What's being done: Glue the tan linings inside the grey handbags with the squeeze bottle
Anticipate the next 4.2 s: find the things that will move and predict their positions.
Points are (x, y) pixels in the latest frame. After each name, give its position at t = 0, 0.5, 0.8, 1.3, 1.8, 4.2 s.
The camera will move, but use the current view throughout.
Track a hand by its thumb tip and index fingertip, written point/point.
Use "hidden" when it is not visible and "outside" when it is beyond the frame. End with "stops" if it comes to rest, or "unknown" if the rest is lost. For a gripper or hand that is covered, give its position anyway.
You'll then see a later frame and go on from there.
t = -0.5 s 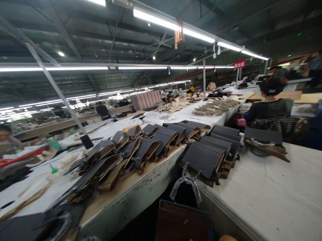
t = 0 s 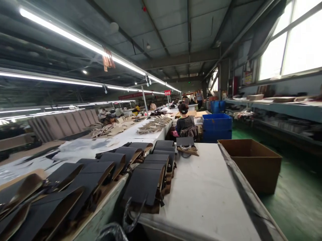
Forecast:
amber squeeze bottle with green nozzle: hidden outside outside outside outside (192, 240)

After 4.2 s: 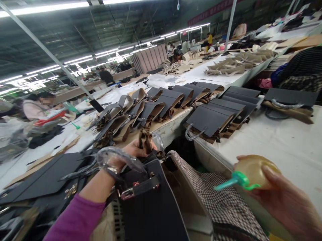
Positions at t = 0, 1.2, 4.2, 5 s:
grey handbag with tan lining: hidden (176, 199) (178, 181) (181, 182)
amber squeeze bottle with green nozzle: (254, 173) (224, 154) (253, 184) (227, 171)
right hand: (257, 168)/(242, 160) (216, 156)/(223, 143) (247, 178)/(244, 179) (221, 172)/(227, 163)

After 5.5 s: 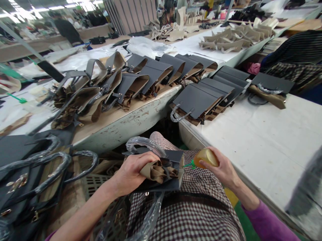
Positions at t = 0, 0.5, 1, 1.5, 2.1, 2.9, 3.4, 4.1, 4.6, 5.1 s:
grey handbag with tan lining: (160, 170) (158, 175) (157, 176) (156, 178) (157, 179) (158, 179) (159, 179) (158, 176) (158, 177) (148, 149)
amber squeeze bottle with green nozzle: (206, 159) (206, 159) (210, 161) (208, 162) (208, 161) (212, 172) (213, 179) (215, 177) (221, 165) (237, 169)
left hand: (152, 168)/(157, 171) (153, 174)/(157, 178) (148, 185)/(156, 190) (147, 192)/(158, 195) (148, 192)/(160, 195) (150, 190)/(161, 195) (150, 190)/(161, 195) (150, 186)/(159, 190) (150, 189)/(159, 195) (145, 123)/(142, 125)
right hand: (200, 159)/(204, 151) (201, 159)/(206, 150) (208, 159)/(210, 154) (204, 161)/(210, 154) (204, 156)/(206, 156) (208, 167)/(204, 168) (210, 174)/(205, 174) (214, 171)/(207, 171) (223, 162)/(219, 162) (237, 170)/(221, 161)

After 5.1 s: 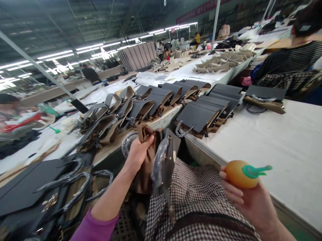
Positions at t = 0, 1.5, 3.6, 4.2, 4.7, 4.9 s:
grey handbag with tan lining: (158, 161) (170, 178) (164, 188) (165, 194) (164, 189) (167, 187)
amber squeeze bottle with green nozzle: (241, 174) (200, 172) (199, 163) (190, 154) (230, 159) (231, 159)
left hand: (155, 139)/(153, 141) (174, 191)/(172, 175) unknown
right hand: (241, 174)/(225, 168) (200, 164)/(192, 166) (201, 152)/(189, 157) (196, 145)/(188, 144) (229, 156)/(224, 150) (227, 162)/(232, 147)

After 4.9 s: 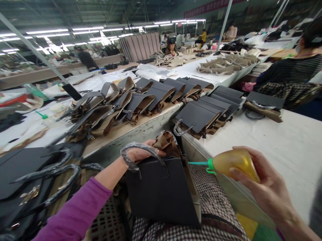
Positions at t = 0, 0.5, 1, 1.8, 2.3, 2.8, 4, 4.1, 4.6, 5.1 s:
grey handbag with tan lining: (162, 187) (163, 185) (163, 186) hidden hidden (164, 184) (168, 183) (167, 183) (168, 184) (165, 190)
amber squeeze bottle with green nozzle: (233, 165) (223, 162) (223, 167) (227, 183) (225, 190) (225, 183) (214, 169) (214, 171) (215, 179) (216, 182)
right hand: (230, 168)/(235, 152) (217, 166)/(224, 149) (215, 172)/(220, 155) (218, 186)/(221, 170) (217, 193)/(219, 177) (219, 180)/(219, 174) (208, 169)/(214, 162) (208, 171)/(213, 163) (210, 179)/(214, 172) (211, 181)/(215, 174)

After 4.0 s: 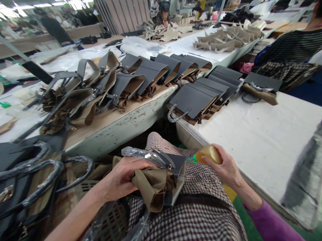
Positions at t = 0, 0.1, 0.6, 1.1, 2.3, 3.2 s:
grey handbag with tan lining: (160, 175) (160, 176) (160, 177) (157, 183) (158, 186) (159, 183)
amber squeeze bottle with green nozzle: (208, 155) (208, 157) (209, 164) (210, 167) (213, 175) (216, 185)
left hand: (151, 182)/(157, 173) (151, 182)/(157, 173) (151, 183)/(158, 174) (152, 202)/(161, 187) (154, 202)/(164, 190) (154, 198)/(164, 185)
right hand: (203, 156)/(208, 148) (203, 158)/(207, 149) (204, 165)/(208, 157) (205, 168)/(208, 159) (208, 171)/(206, 170) (213, 180)/(209, 176)

